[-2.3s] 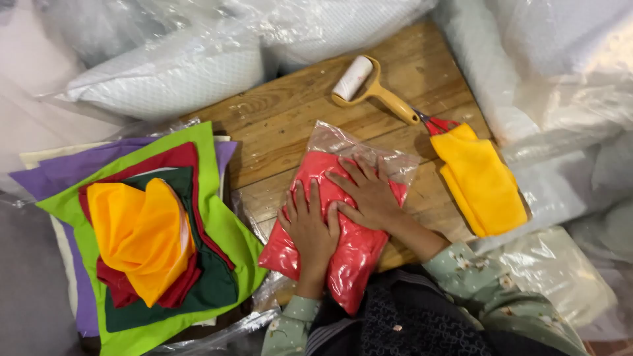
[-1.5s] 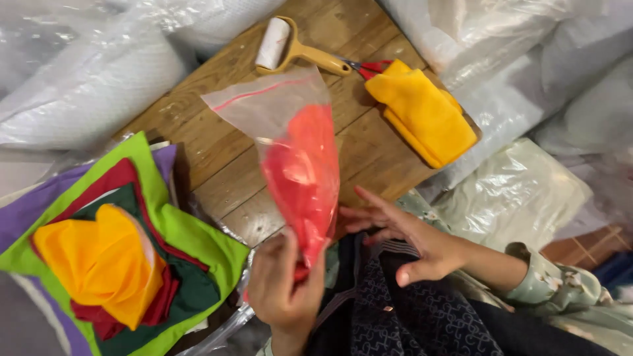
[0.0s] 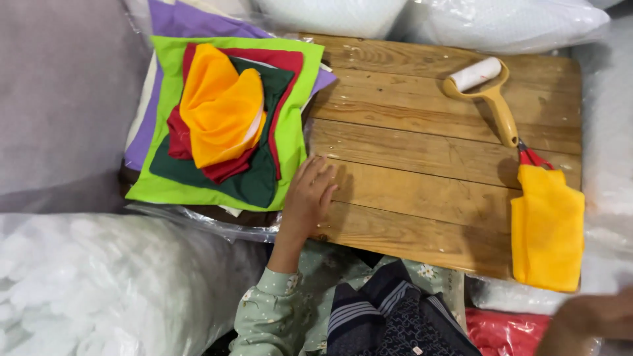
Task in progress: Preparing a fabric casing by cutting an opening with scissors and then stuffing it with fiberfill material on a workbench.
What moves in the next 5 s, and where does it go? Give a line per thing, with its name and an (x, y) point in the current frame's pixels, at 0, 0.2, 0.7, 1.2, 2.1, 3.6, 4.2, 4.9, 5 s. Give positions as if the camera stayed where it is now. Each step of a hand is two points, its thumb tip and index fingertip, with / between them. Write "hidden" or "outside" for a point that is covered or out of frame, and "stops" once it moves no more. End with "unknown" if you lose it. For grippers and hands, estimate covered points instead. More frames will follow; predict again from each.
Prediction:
dark green zippered fabric cover: (247, 168) (247, 168) (245, 172) (252, 147) (321, 66) (367, 118) (367, 121) (371, 127) (371, 127)
left hand: (336, 186)/(335, 167) (287, 165)/(281, 149) (283, 118)/(278, 111) (274, 109)/(266, 113) (313, 26)/(328, 32) (384, 103)/(384, 91) (386, 101)/(374, 91) (376, 93)/(376, 98) (375, 94)/(376, 99)

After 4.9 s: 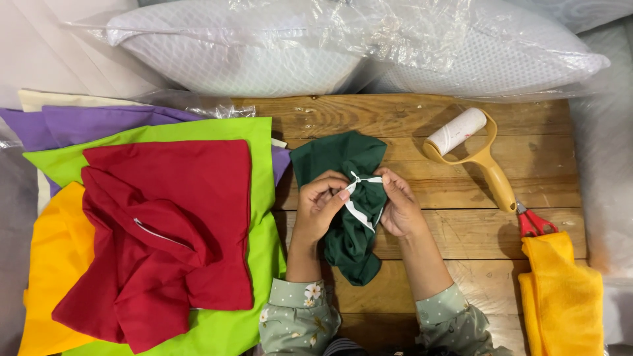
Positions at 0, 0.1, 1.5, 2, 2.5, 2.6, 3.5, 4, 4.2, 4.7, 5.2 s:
dark green zippered fabric cover: (346, 198) (346, 198) (350, 214) (352, 217) (347, 218) (345, 220) (347, 211) stops
red-handled scissors: (528, 219) (528, 219) (528, 219) (528, 219) (531, 220) (540, 211) (387, 216) (388, 213) (388, 212) (392, 208) (401, 212)
left hand: (351, 192)/(351, 194) (349, 192)/(351, 194) (363, 195)/(362, 192) (364, 197)/(363, 204) (363, 194)/(364, 194) (361, 193)/(362, 192) (353, 178)/(350, 173) (358, 182)/(358, 177) stops
right hand: (384, 176)/(374, 178) (384, 176)/(374, 179) (387, 178)/(381, 185) (477, 204)/(476, 200) (543, 234)/(545, 220) (546, 229)/(541, 215) (391, 236)/(392, 210) (394, 233)/(393, 209) (392, 232)/(391, 208) (395, 224)/(395, 206) (391, 234)/(400, 213)

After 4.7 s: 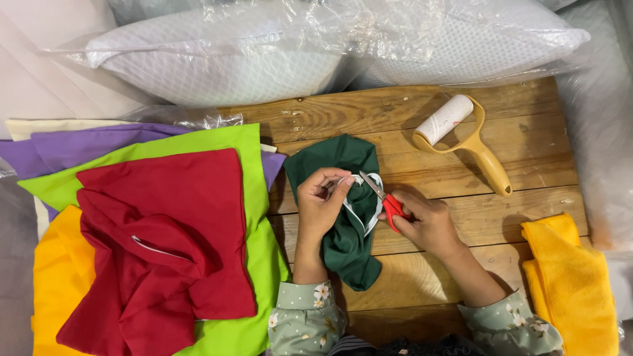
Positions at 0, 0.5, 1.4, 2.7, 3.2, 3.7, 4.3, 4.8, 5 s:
red-handled scissors: (387, 201) (395, 204) (380, 224) (383, 222) (384, 219) (385, 221) (448, 209) (393, 227) (392, 226)
left hand: (351, 178)/(348, 173) (353, 179)/(350, 174) (328, 174)/(319, 166) (348, 185)/(340, 165) (351, 190)/(346, 165) (357, 194)/(352, 165) (350, 189)/(344, 163) (350, 191)/(342, 164) (353, 195)/(346, 165)
right hand: (390, 216)/(388, 198) (387, 226)/(393, 205) (378, 245)/(383, 224) (380, 249)/(383, 227) (383, 243)/(386, 228) (378, 247)/(387, 229) (434, 220)/(438, 197) (393, 253)/(400, 234) (391, 253)/(397, 234)

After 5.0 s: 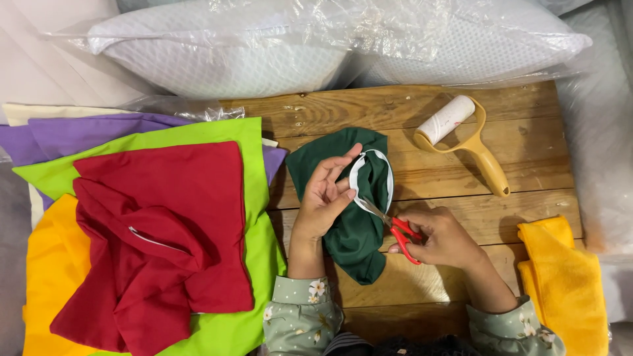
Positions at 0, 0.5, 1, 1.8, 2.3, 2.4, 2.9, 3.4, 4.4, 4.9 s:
red-handled scissors: (392, 223) (388, 220) (386, 218) (386, 216) (396, 211) (398, 209) (401, 205) (400, 211) stops
left hand: (355, 192)/(349, 162) (364, 200)/(358, 164) (360, 196)/(354, 162) (358, 193)/(351, 160) (363, 195)/(363, 168) (367, 196)/(372, 171) (372, 192)/(373, 180) (361, 184)/(364, 174) (370, 189)/(369, 180) (374, 193)/(373, 187)
right hand: (390, 251)/(397, 231) (385, 246)/(393, 229) (379, 246)/(388, 235) (379, 239)/(389, 228) (384, 232)/(391, 221) (386, 230)/(393, 220) (390, 225)/(398, 218) (393, 237)/(404, 221) (391, 231)/(399, 213) (387, 238)/(400, 221)

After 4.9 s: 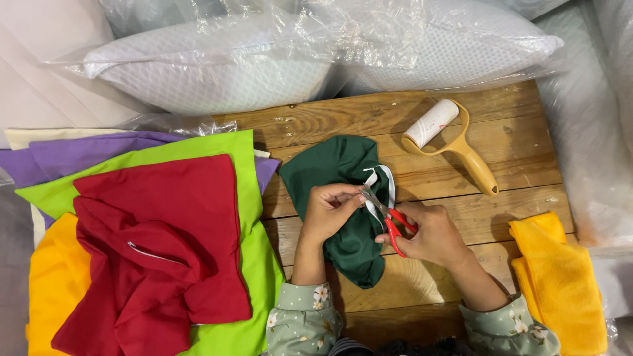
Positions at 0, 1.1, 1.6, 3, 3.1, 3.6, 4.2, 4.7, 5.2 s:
dark green zippered fabric cover: (344, 207) (344, 207) (345, 207) (344, 207) (343, 207) (348, 209) (398, 294) (411, 341) outside
red-handled scissors: (387, 215) (398, 215) (396, 214) (429, 206) (505, 172) (521, 173) (523, 182) stops
left hand: (363, 197)/(363, 191) (365, 198)/(365, 188) (368, 199)/(369, 190) (368, 201)/(367, 191) (366, 199)/(364, 189) (357, 196)/(354, 188) (342, 311)/(351, 310) outside outside
right hand: (378, 240)/(390, 223) (391, 242)/(404, 219) (388, 243)/(405, 224) (414, 210)/(419, 202) (473, 179)/(497, 184) (531, 186)/(534, 180) (432, 324)/(428, 329) outside outside

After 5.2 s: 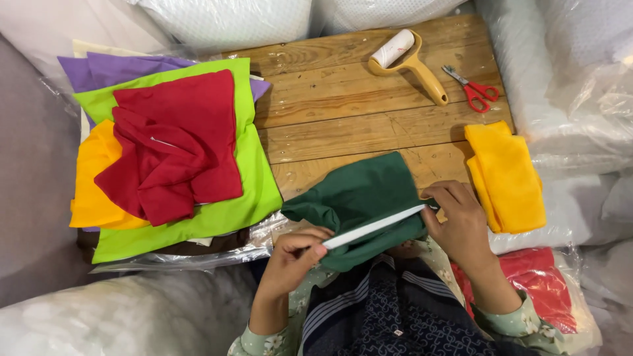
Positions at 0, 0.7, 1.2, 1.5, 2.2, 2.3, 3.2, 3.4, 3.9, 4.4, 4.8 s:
dark green zippered fabric cover: (361, 208) (346, 207) (346, 243) (325, 233) (338, 223) (347, 232) (352, 208) (351, 193) (353, 181) (353, 182) (350, 197)
left hand: (328, 246)/(329, 256) (305, 229)/(300, 223) (271, 241)/(296, 223) (297, 231)/(298, 202) (286, 232)/(316, 200) (291, 237)/(316, 199) (291, 207)/(289, 175) (275, 203)/(280, 154) (305, 196)/(297, 198) (332, 209)/(335, 165) (308, 207)/(302, 163)
right hand: (425, 201)/(424, 199) (417, 196)/(409, 204) (399, 225)/(422, 225) (367, 228)/(356, 222) (383, 208)/(389, 220) (407, 208)/(404, 218) (421, 192)/(408, 168) (423, 176)/(406, 148) (404, 163)/(416, 149) (377, 191)/(379, 186) (372, 209)/(375, 182)

